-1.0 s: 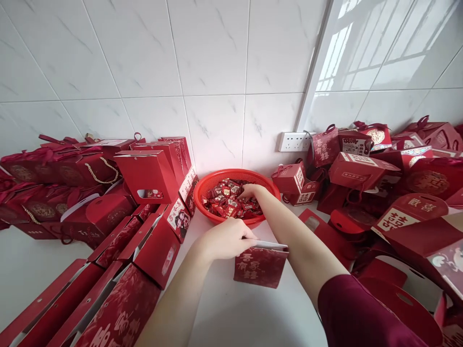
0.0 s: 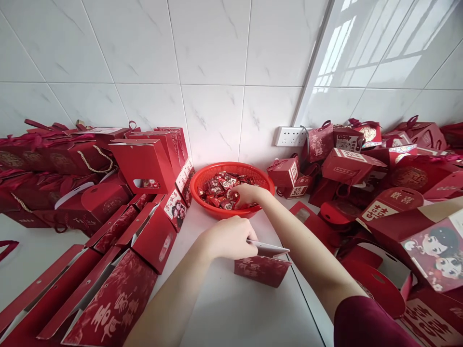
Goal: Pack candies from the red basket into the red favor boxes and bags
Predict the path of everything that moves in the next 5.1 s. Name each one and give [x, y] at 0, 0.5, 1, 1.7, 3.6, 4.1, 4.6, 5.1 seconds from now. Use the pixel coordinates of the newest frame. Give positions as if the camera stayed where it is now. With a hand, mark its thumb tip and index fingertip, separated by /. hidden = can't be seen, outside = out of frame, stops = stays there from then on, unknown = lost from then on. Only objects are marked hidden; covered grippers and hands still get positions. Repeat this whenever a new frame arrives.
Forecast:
red floral favor box with Chinese characters: [262, 267] [240, 243] [237, 242] [233, 246] [247, 252] [256, 259] [242, 250] [243, 245]
red wrapped candy: [233, 197] [258, 190] [243, 211] hidden hidden hidden hidden hidden
left hand: [246, 251]/[246, 258] [226, 232]/[226, 234] [229, 227]/[225, 224] unknown
right hand: [238, 209]/[230, 198] [261, 199]/[254, 189] [254, 212]/[248, 206] [250, 225]/[251, 228] unknown

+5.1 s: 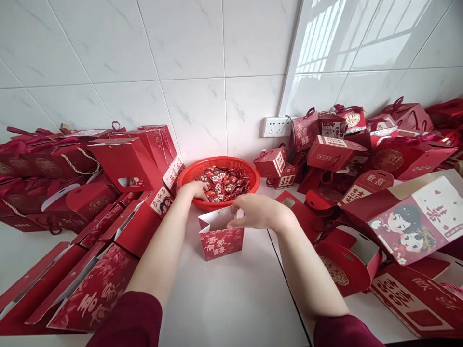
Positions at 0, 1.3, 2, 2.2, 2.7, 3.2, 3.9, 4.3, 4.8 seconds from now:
red floral favor box with Chinese characters: [221, 236] [224, 240] [229, 225] [231, 224] [234, 237] [228, 246] [225, 237] [218, 229] [218, 230]
dark red wrapped candy: hidden [212, 188] [202, 172] [204, 186] [220, 220] hidden hidden hidden hidden
left hand: [209, 200]/[209, 193] [214, 185]/[215, 186] [206, 170]/[208, 171] [200, 176]/[202, 178] [230, 220]/[223, 230] [222, 223]/[209, 235] [213, 235]/[220, 212] [204, 214]/[209, 210] [207, 210]/[217, 213]
right hand: [231, 225]/[235, 220] [240, 242]/[241, 229] [246, 232]/[245, 222] [247, 229]/[244, 216] [249, 236]/[243, 224] [242, 241]/[235, 231] [237, 215]/[238, 217] [231, 215]/[225, 206] [226, 211]/[228, 213]

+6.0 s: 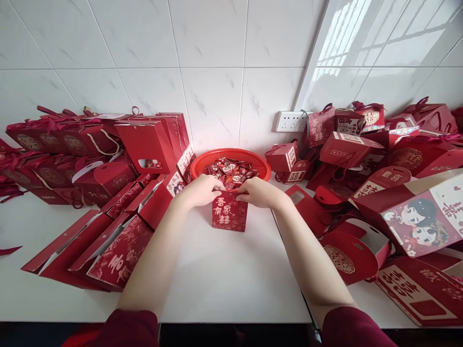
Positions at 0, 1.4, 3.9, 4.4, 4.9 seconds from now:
red floral favor box with Chinese characters: [229, 212] [135, 158] [131, 154] stops
plain red favor box with oval window: [309, 209] [309, 209] [309, 209] [292, 199] [298, 154]
left hand: [219, 192]/[227, 194] [136, 136]/[127, 128] unknown
right hand: [240, 197]/[252, 199] [269, 166]/[262, 163] [280, 191]/[285, 176] [276, 189]/[290, 176] [318, 142]/[306, 143]

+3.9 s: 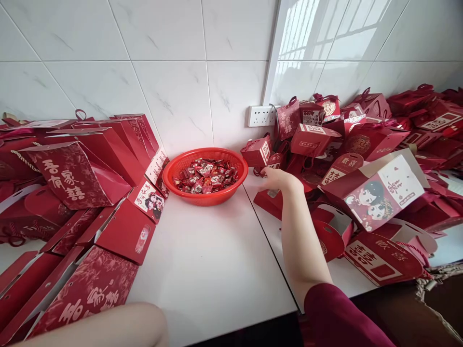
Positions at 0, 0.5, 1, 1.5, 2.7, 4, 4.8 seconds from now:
plain red favor box with oval window: [271, 201] [269, 199] [266, 160] hidden [199, 224] [199, 218] [177, 213]
right hand: [258, 190]/[261, 174] [255, 189]/[267, 173] [285, 141]/[275, 141] [266, 138]/[242, 149] [222, 201]/[223, 207] [237, 202]/[226, 205] [213, 200]/[205, 180]

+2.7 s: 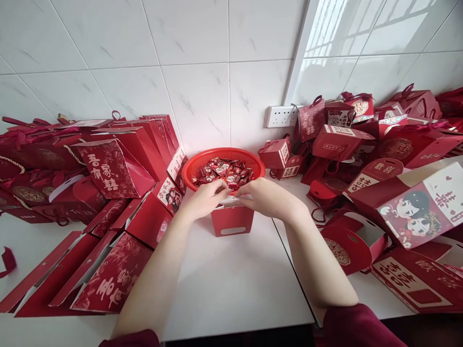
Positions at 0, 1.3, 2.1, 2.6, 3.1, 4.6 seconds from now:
red candy packet with white print: hidden hidden hidden hidden [231, 170] [236, 199]
left hand: [234, 190]/[231, 198] [216, 206]/[238, 197] [233, 221]/[245, 200] [234, 224]/[248, 201] [233, 222]/[249, 201] [228, 214]/[240, 206]
right hand: [240, 199]/[240, 206] [255, 202]/[244, 203] [229, 198]/[221, 178] [228, 171]/[222, 163] [232, 170]/[230, 168] [246, 194]/[242, 194]

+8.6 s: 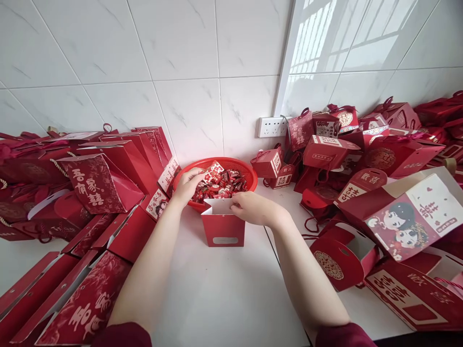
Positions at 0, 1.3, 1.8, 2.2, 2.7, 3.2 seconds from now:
small red wrapped candy: hidden hidden hidden hidden [211, 189] [206, 180]
left hand: [204, 178]/[206, 182] [198, 192]/[202, 189] [217, 201]/[214, 198] unknown
right hand: [237, 207]/[243, 212] [227, 225]/[222, 215] [224, 226]/[220, 214] [225, 221]/[222, 216] stops

